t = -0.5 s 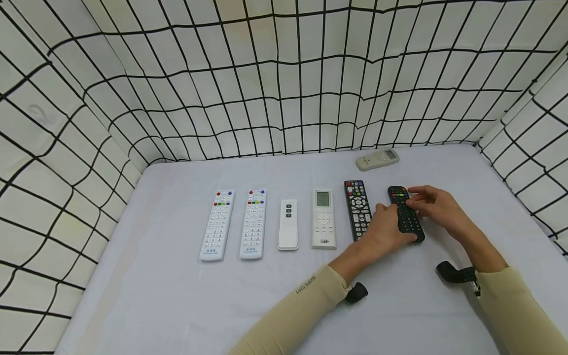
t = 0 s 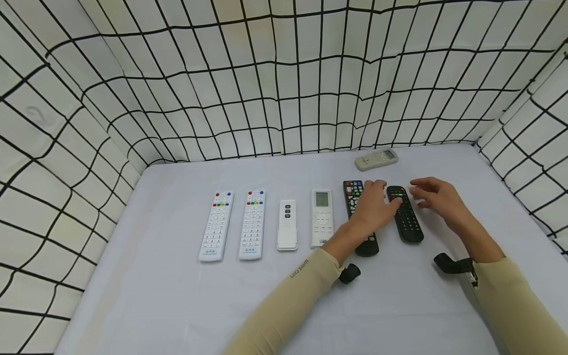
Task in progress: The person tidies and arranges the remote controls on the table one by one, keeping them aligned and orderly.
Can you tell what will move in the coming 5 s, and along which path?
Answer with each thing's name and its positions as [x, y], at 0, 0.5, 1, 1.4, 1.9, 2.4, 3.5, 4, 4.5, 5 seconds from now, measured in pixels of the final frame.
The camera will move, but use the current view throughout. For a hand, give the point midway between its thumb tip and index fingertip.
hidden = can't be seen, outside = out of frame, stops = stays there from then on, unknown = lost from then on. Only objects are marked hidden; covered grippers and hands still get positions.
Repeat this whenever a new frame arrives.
left hand: [381, 190] [366, 173] [356, 164] [345, 164] [345, 164] [345, 162] [344, 164] [340, 161] [348, 164] [369, 169]
right hand: [398, 184] [397, 179] [395, 172] [397, 164] [394, 158] [390, 158] [387, 158] [384, 158] [385, 154] [386, 153]

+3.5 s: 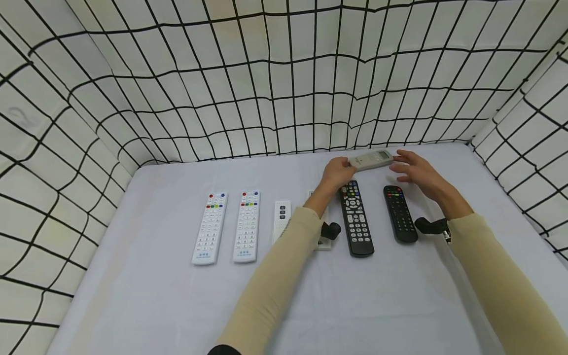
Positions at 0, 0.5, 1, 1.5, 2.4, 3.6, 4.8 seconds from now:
small beige remote with display: [371, 160] [368, 159] [370, 158] [380, 164] [394, 171] [417, 182] [427, 194]
left hand: [339, 164] [335, 161] [343, 164] [364, 169] [379, 176] [400, 187] [415, 202]
right hand: [382, 157] [379, 157] [380, 154] [381, 153] [393, 158] [414, 171] [422, 183]

